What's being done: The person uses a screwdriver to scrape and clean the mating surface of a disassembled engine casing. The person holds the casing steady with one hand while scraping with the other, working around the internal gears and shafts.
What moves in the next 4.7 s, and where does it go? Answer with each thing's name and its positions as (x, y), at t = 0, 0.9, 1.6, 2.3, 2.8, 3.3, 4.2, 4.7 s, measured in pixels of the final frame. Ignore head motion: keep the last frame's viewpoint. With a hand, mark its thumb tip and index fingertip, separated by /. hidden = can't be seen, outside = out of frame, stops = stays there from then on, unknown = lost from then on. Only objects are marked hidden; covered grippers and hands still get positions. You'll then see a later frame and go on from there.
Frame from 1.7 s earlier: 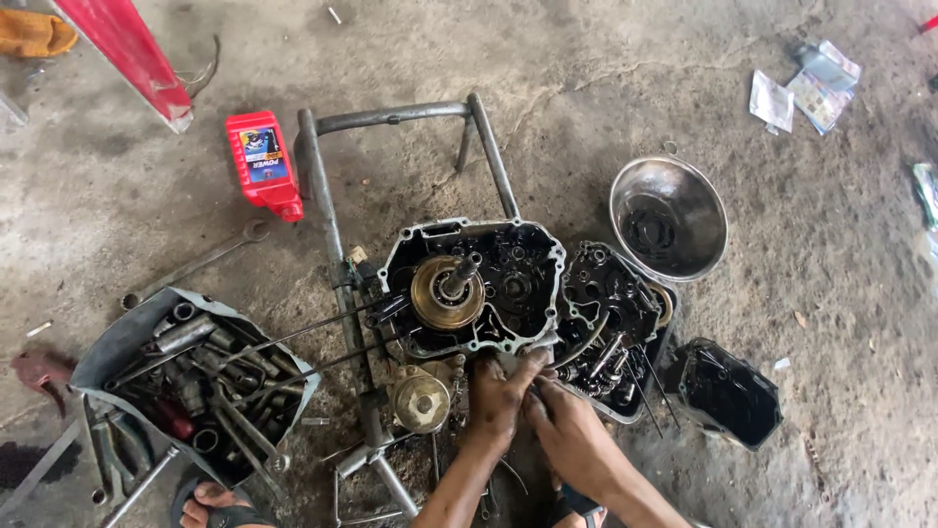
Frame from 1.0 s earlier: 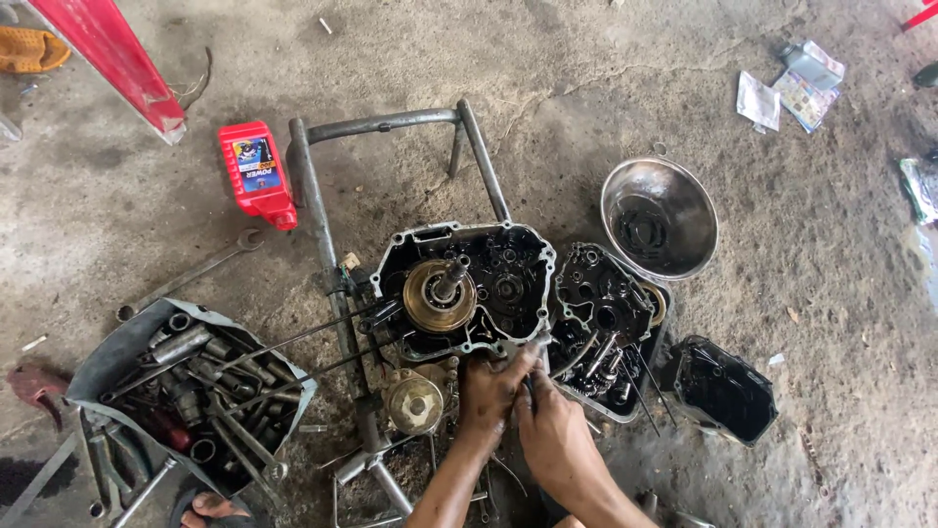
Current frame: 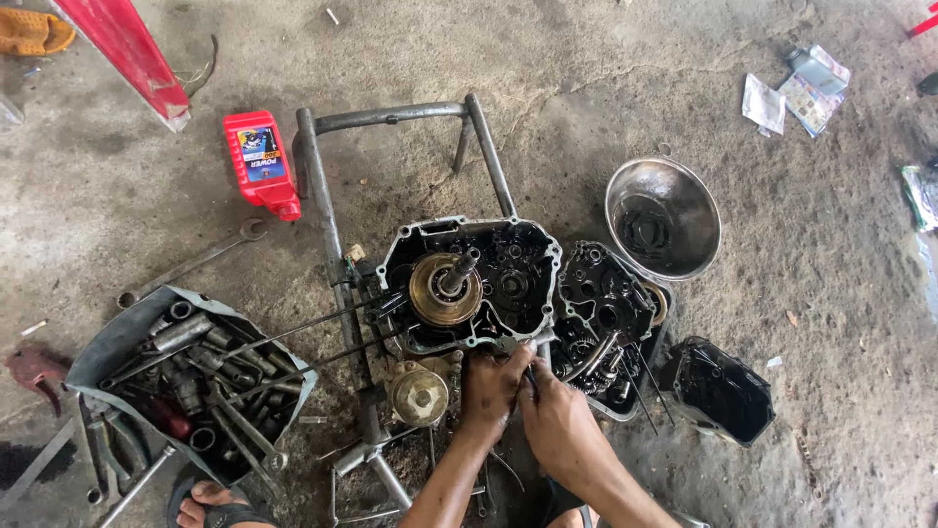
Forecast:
blue-handled metal scraper tool: (529, 378) (553, 435) (549, 402) (515, 383) (509, 378) (506, 379) (524, 383) (526, 382)
left hand: (525, 350)/(530, 363) (522, 352)/(532, 358) (483, 354)/(502, 353) (495, 356)/(523, 354) (488, 352)/(528, 355) (483, 350)/(532, 360) (487, 360)/(513, 364) (481, 363)/(493, 366)
right hand: (526, 386)/(536, 359) (541, 403)/(541, 407) (549, 417)/(539, 381) (510, 404)/(516, 363) (504, 396)/(517, 363) (503, 397)/(520, 365) (526, 400)/(524, 366) (524, 398)/(523, 358)

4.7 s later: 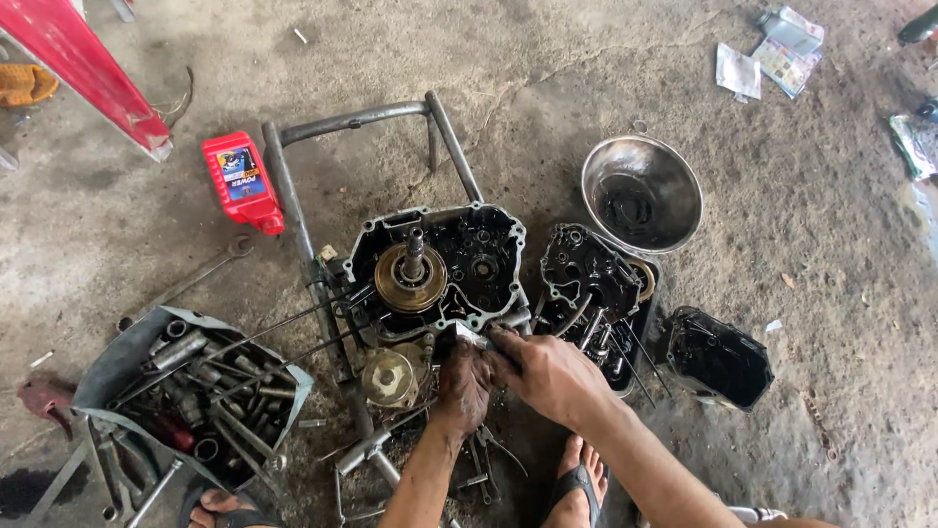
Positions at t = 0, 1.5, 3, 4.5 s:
blue-handled metal scraper tool: (492, 348) (498, 320) stops
left hand: (463, 342)/(476, 344) (486, 330)/(499, 322) (487, 335)/(504, 332) (486, 328)/(499, 325)
right hand: (490, 362)/(490, 327) (499, 335)/(517, 313) stops

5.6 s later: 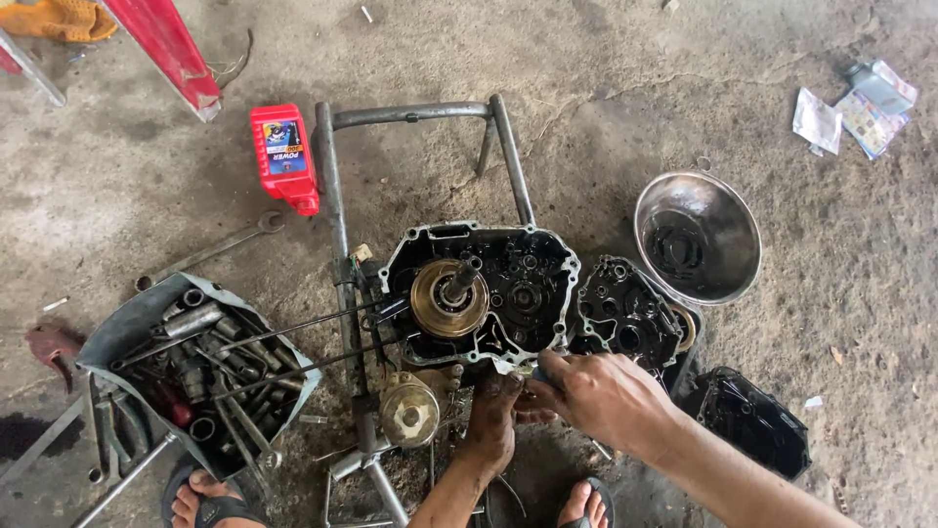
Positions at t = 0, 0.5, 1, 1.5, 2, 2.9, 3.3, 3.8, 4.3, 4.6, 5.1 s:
blue-handled metal scraper tool: (542, 375) (538, 374) (540, 379) (545, 383) (539, 383) (540, 385) (576, 384) (560, 405) (530, 464) (520, 456) (515, 454)
left hand: (514, 376)/(535, 381) (510, 369)/(533, 385) (510, 375)/(530, 385) (527, 378)/(537, 389) (514, 377)/(521, 383) (513, 378)/(524, 385) (521, 372)/(544, 373) (520, 381)/(531, 381) (534, 376)/(534, 395) (533, 369)/(544, 387) (527, 370)/(542, 379)
right hand: (531, 391)/(549, 371) (537, 397)/(545, 368) (535, 398)/(548, 374) (543, 401)/(560, 382) (536, 407)/(556, 388) (545, 413)/(560, 389) (562, 387)/(586, 379) (552, 405)/(552, 415) (528, 405)/(529, 394) (522, 406)/(533, 397) (515, 398)/(523, 395)

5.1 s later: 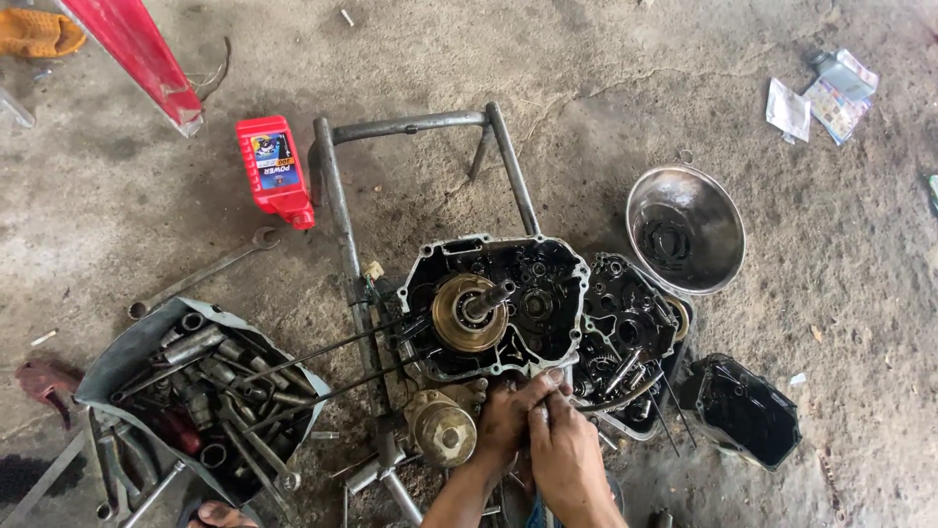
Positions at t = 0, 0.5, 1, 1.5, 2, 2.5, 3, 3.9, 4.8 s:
blue-handled metal scraper tool: (541, 462) (539, 465) (544, 470) (550, 470) (549, 471) (562, 464) (558, 469) (598, 418) (555, 402)
left hand: (548, 380)/(561, 386) (546, 379)/(558, 399) (542, 384)/(556, 383) (542, 384)/(559, 387) (550, 385)/(557, 393) (537, 379)/(548, 408) (552, 382)/(557, 386) (524, 361)/(548, 385) (519, 376)/(546, 380)
right hand: (537, 407)/(543, 403) (538, 407)/(544, 408) (532, 410)/(539, 404) (539, 409)/(540, 424) (539, 414)/(542, 414) (541, 408)/(542, 424) (543, 409)/(549, 414) (592, 413)/(603, 358) (553, 429)/(539, 377)

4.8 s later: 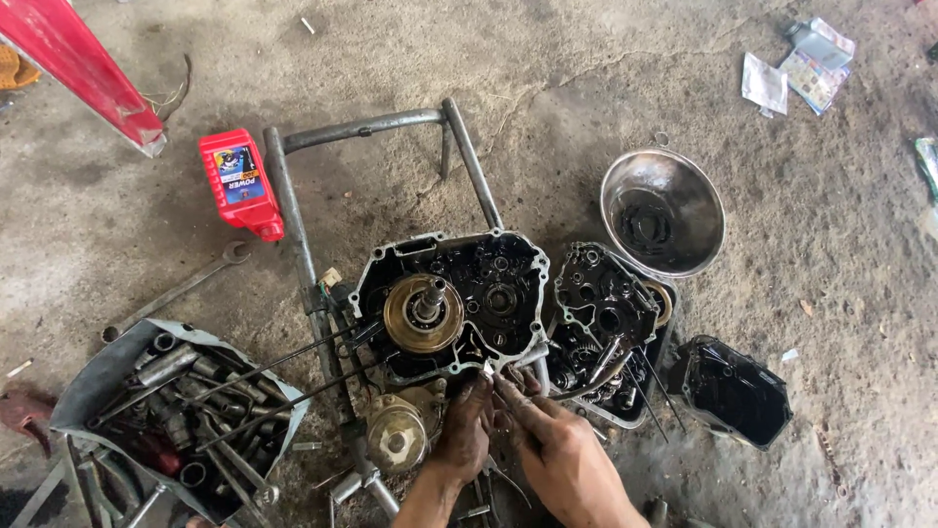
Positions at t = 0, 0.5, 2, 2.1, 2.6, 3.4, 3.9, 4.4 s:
blue-handled metal scraper tool: (511, 400) (508, 400) (530, 403) (532, 400) (525, 402) (528, 407) (534, 444) (499, 465)
left hand: (483, 375)/(513, 377) (478, 374)/(512, 377) (500, 389)/(515, 379) (498, 385)/(517, 379) (495, 389)/(513, 383) (497, 387)/(515, 381) (521, 396)/(518, 382) (504, 387)/(521, 392)
right hand: (510, 428)/(495, 375) (507, 434)/(496, 384) (535, 432)/(510, 380) (536, 433)/(509, 382) (530, 429)/(513, 398) (527, 433)/(515, 406) (533, 422)/(523, 404) (495, 416)/(497, 407)

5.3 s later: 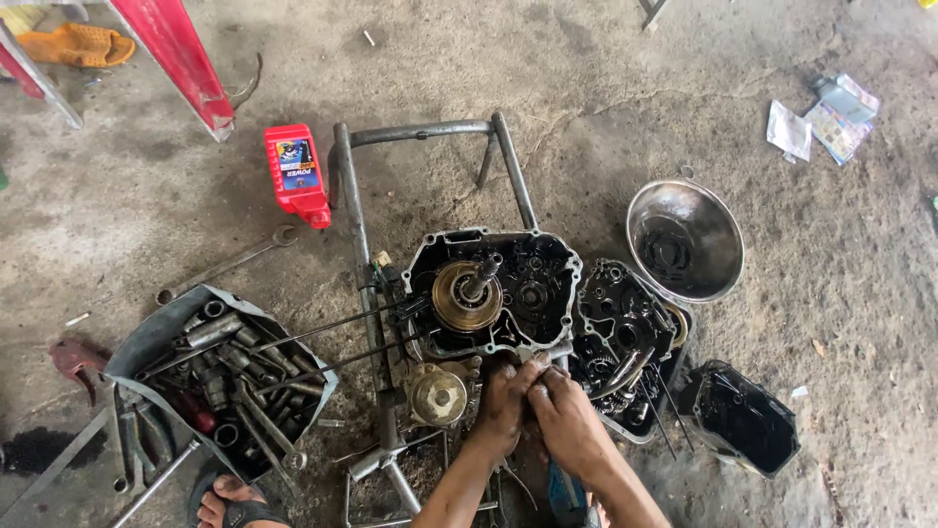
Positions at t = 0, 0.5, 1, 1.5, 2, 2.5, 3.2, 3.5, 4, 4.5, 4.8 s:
blue-handled metal scraper tool: (551, 440) (539, 443) (529, 446) (525, 442) (528, 441) (529, 438) (533, 436) (542, 424) (557, 411) (564, 402) (575, 360)
left hand: (534, 363)/(555, 380) (542, 373)/(550, 377) (532, 365)/(554, 378) (540, 364)/(559, 377) (542, 366)/(561, 377) (540, 362)/(559, 376) (528, 372)/(555, 377) (530, 371)/(549, 379) (530, 367)/(546, 361) (506, 362)/(537, 369) (495, 359)/(540, 374)
right hand: (536, 383)/(532, 387) (537, 391)/(532, 393) (529, 388)/(529, 381) (524, 386)/(519, 396) (527, 389)/(524, 391) (533, 387)/(529, 397) (530, 385)/(522, 398) (535, 386)/(532, 392) (557, 374)/(550, 377) (559, 365)/(552, 369) (575, 364)/(581, 364)

